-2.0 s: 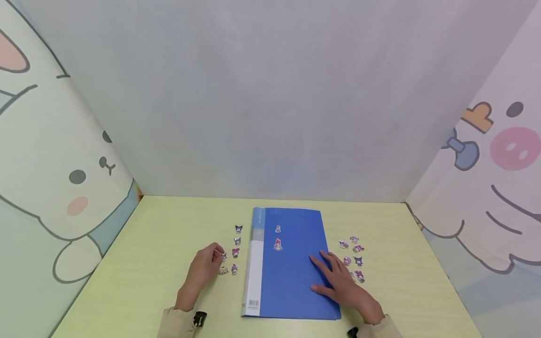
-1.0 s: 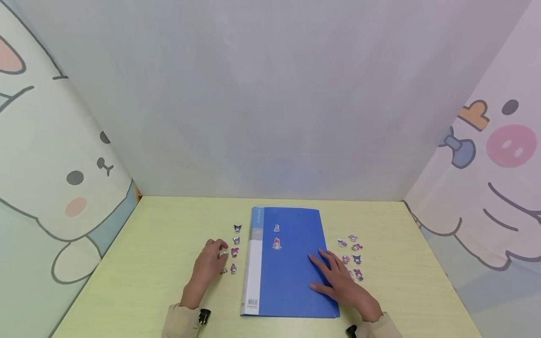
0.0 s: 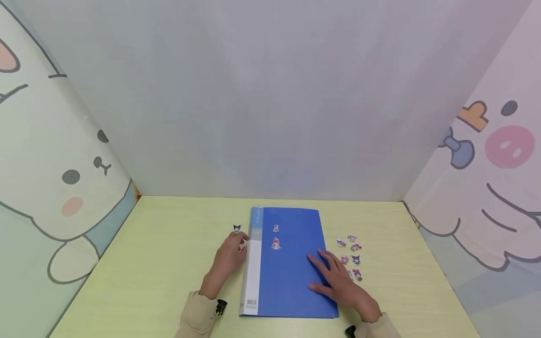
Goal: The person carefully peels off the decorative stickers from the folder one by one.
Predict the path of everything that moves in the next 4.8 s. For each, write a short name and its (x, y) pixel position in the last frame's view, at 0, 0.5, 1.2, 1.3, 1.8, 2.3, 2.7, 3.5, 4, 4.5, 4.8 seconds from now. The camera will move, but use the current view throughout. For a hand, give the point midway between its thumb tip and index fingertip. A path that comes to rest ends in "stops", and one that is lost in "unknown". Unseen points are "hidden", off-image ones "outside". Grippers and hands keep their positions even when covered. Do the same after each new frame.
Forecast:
left hand: (245, 247) (262, 247) (274, 249) (275, 250) (277, 250) (279, 248) stops

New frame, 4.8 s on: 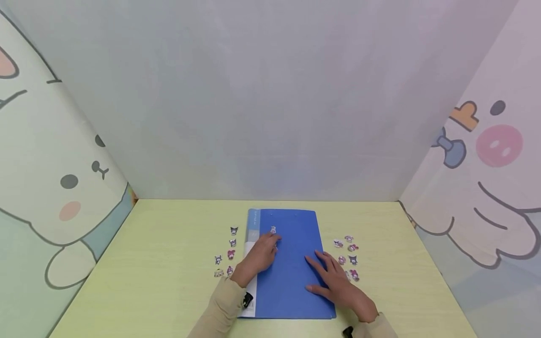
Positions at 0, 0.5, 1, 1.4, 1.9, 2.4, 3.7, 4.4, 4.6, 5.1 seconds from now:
pink and white cartoon sticker: hidden (275, 248) (274, 248) (275, 247) hidden hidden hidden (223, 245) stops
left hand: (278, 247) (278, 246) (275, 249) (274, 248) (272, 251) (261, 250) (234, 245) (223, 244) (222, 245) (219, 246)

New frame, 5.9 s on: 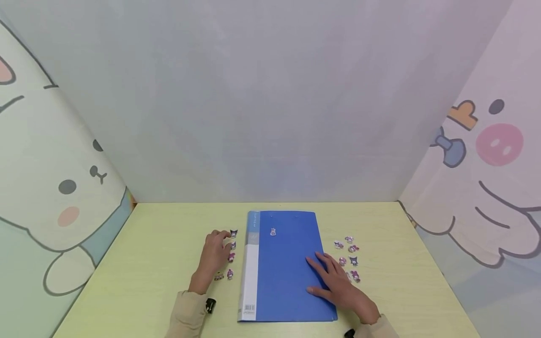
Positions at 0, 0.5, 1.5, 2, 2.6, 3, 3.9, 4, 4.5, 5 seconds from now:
small pale purple cartoon sticker: (273, 232) (273, 232) (273, 232) (273, 232) (273, 232) (274, 233) (274, 235) (274, 235) (267, 240) (261, 244)
left hand: (229, 244) (241, 241) (260, 237) (267, 238) (271, 236) (273, 234) (273, 237) (273, 237) (269, 240) (263, 244)

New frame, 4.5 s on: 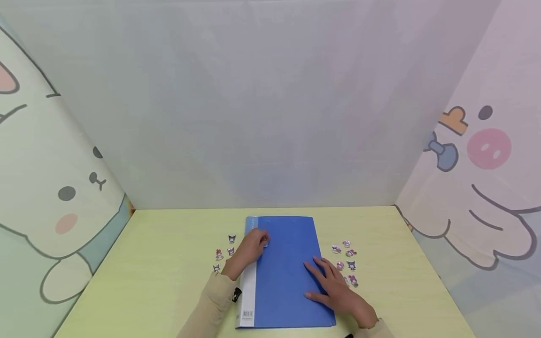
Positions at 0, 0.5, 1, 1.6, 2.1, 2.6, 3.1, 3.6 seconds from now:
small pale purple cartoon sticker: (265, 244) (259, 249) (253, 256) (239, 265) (228, 270) (213, 276) (205, 280) hidden
left hand: (267, 245) (261, 248) (254, 254) (239, 264) (226, 268) (212, 273) (202, 279) unknown

